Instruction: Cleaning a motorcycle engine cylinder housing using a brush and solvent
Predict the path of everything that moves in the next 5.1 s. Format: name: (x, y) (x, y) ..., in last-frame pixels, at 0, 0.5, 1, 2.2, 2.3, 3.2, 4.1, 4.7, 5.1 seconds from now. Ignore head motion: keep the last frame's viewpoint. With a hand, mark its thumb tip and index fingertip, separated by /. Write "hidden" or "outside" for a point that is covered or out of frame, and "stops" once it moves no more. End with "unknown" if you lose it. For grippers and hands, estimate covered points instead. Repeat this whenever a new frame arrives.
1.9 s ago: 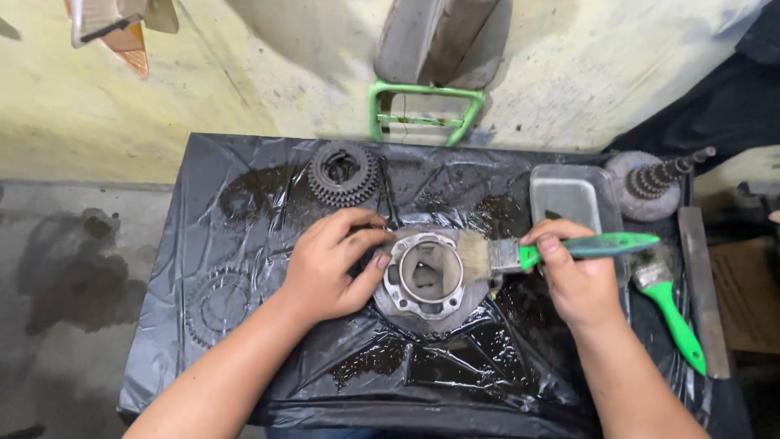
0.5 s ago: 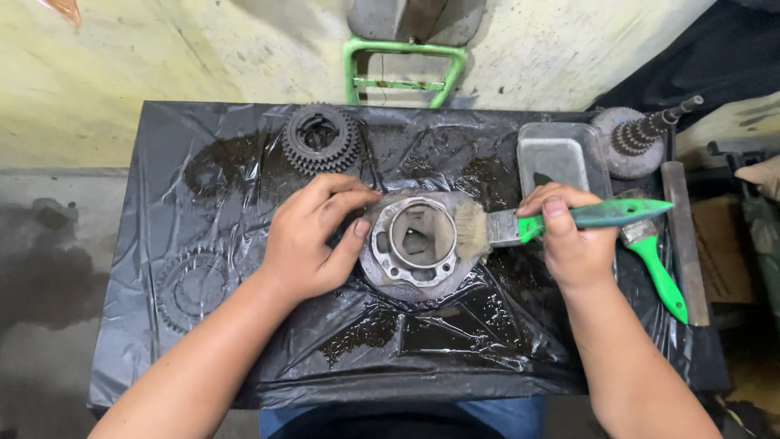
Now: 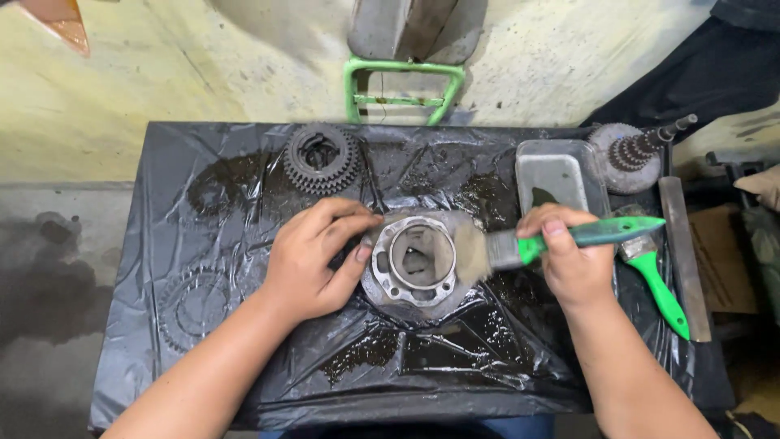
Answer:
green-handled paintbrush with pale bristles: (555, 241) (553, 249) (558, 245) (559, 231) (557, 238) (561, 245) (551, 265) (556, 285) (547, 307)
left hand: (366, 245)/(378, 222) (363, 247)/(376, 227) (352, 255)/(372, 223) (352, 238)/(370, 235) (352, 240)/(372, 236) (359, 244)/(373, 236) (366, 244)/(382, 242) stops
right hand: (551, 218)/(531, 239) (539, 225)/(526, 248) (543, 219)/(530, 244) (548, 207)/(529, 227) (543, 212)/(525, 236) (540, 224)/(528, 236) (534, 242)/(520, 266) (533, 265)/(522, 280) (516, 291)/(511, 297)

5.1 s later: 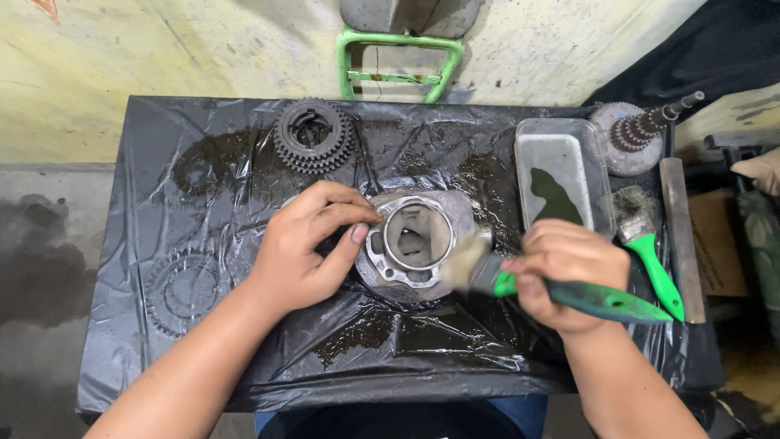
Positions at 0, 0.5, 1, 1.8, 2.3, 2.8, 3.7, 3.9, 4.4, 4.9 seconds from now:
green-handled paintbrush with pale bristles: (546, 289) (556, 269) (557, 252) (562, 257) (564, 241) (562, 253) (557, 254) (558, 261) (549, 257) (561, 245)
right hand: (515, 273)/(508, 279) (518, 264)/(510, 265) (529, 227)/(520, 231) (532, 247)/(518, 255) (541, 219)/(526, 236) (545, 230)/(525, 248) (544, 233)/(517, 249) (542, 242)/(516, 257) (530, 237)/(512, 256) (543, 222)/(523, 234)

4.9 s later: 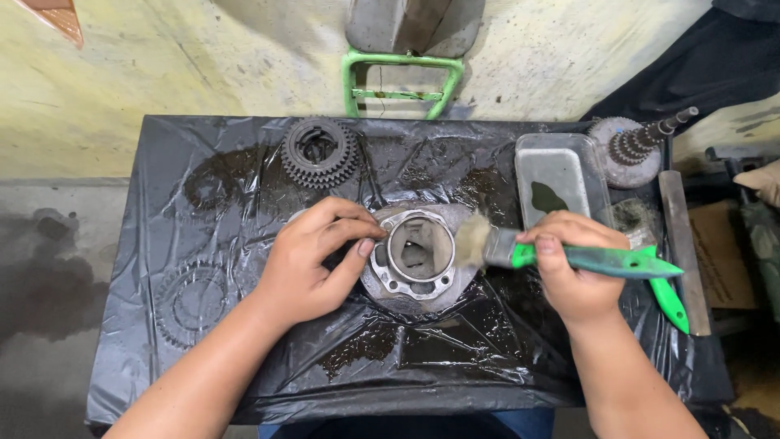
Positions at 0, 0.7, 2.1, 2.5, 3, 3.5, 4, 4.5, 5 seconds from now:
green-handled paintbrush with pale bristles: (561, 256) (558, 262) (563, 254) (528, 223) (519, 218) (515, 232) (512, 222) (512, 219) (521, 235)
right hand: (542, 233)/(523, 245) (538, 237)/(522, 249) (523, 245)/(522, 247) (488, 220)/(494, 221) (483, 213)/(490, 225) (484, 228)/(486, 244) (480, 207)/(503, 226) (489, 196)/(515, 224) (494, 213)/(525, 235)

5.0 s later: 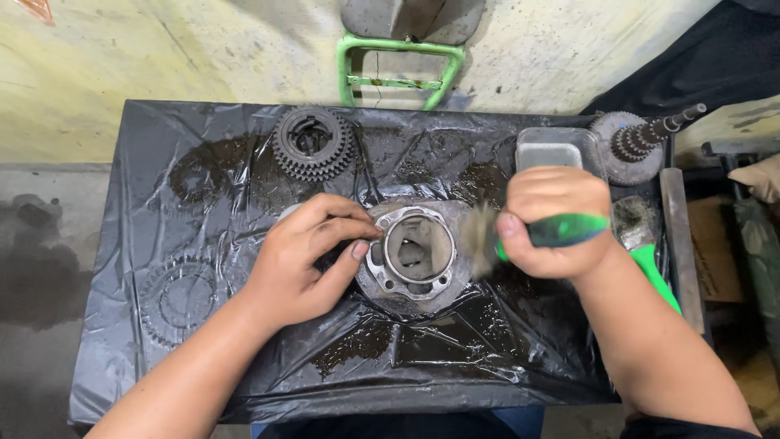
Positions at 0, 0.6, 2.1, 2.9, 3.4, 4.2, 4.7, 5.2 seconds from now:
green-handled paintbrush with pale bristles: (524, 237) (526, 223) (510, 205) (501, 199) (484, 204) (529, 170) (539, 187) (583, 200)
right hand: (497, 213)/(527, 236) (498, 207)/(521, 226) (485, 184)/(470, 198) (478, 185)/(461, 190) (460, 199)/(448, 194) (523, 167)/(519, 159) (533, 192)/(527, 174) (604, 219)/(583, 186)

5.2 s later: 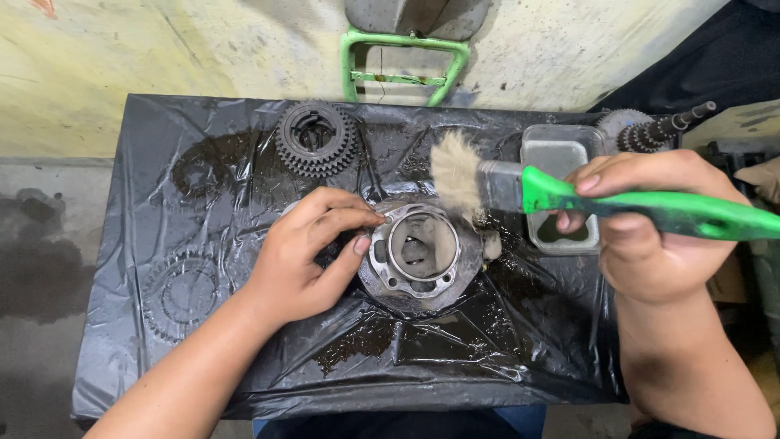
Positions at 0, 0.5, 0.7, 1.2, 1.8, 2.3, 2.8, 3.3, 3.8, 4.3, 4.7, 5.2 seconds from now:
green-handled paintbrush with pale bristles: (591, 199) (587, 181) (585, 189) (586, 256) (526, 285) (494, 272) (466, 275) (455, 266) (439, 262) (445, 261) (493, 257) (574, 216)
left hand: (364, 237)/(377, 219) (417, 299)/(405, 208) (424, 293)/(411, 209) (422, 294)/(412, 217) (422, 300)/(414, 225) (422, 300)/(413, 225) (420, 298)/(411, 224) (421, 301)/(411, 225) (423, 297)/(413, 225) (421, 299)/(409, 223) stops
right hand: (614, 219)/(591, 184) (663, 200)/(611, 163) (640, 211)/(619, 168) (616, 292)/(585, 245) (526, 323)/(513, 279) (492, 302)/(481, 260) (458, 301)/(451, 264) (457, 290)/(444, 257) (434, 278)/(428, 259) (451, 285)/(443, 252) (543, 298)/(509, 253) (717, 190)/(669, 183)

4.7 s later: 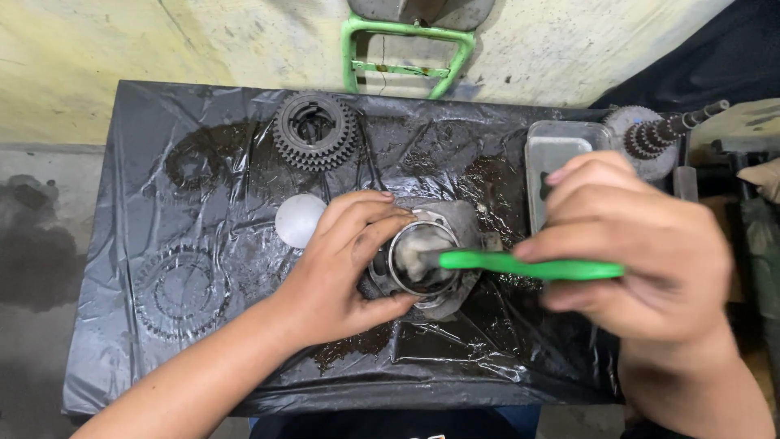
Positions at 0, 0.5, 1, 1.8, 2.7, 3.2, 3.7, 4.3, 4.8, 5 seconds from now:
green-handled paintbrush with pale bristles: (500, 262) (584, 220) (495, 231) (545, 193) (542, 207) (573, 201) (553, 215) (547, 198) (555, 187) (554, 219)
left hand: (419, 297)/(411, 219) (418, 296)/(410, 217) (419, 295)/(408, 219) (420, 296)/(408, 218) (313, 219)/(331, 171) (320, 221)/(338, 178) (329, 220)/(347, 186) (334, 217)/(351, 190) (337, 212)/(353, 193) (341, 211)/(352, 193)
right hand: (552, 307)/(516, 257) (740, 198)/(687, 188) (519, 222)/(527, 202) (567, 142)/(545, 176) (566, 210)/(553, 207) (579, 190)/(575, 208) (547, 206)/(531, 209) (531, 182)/(525, 194) (539, 170)/(528, 178) (535, 204)/(529, 221)

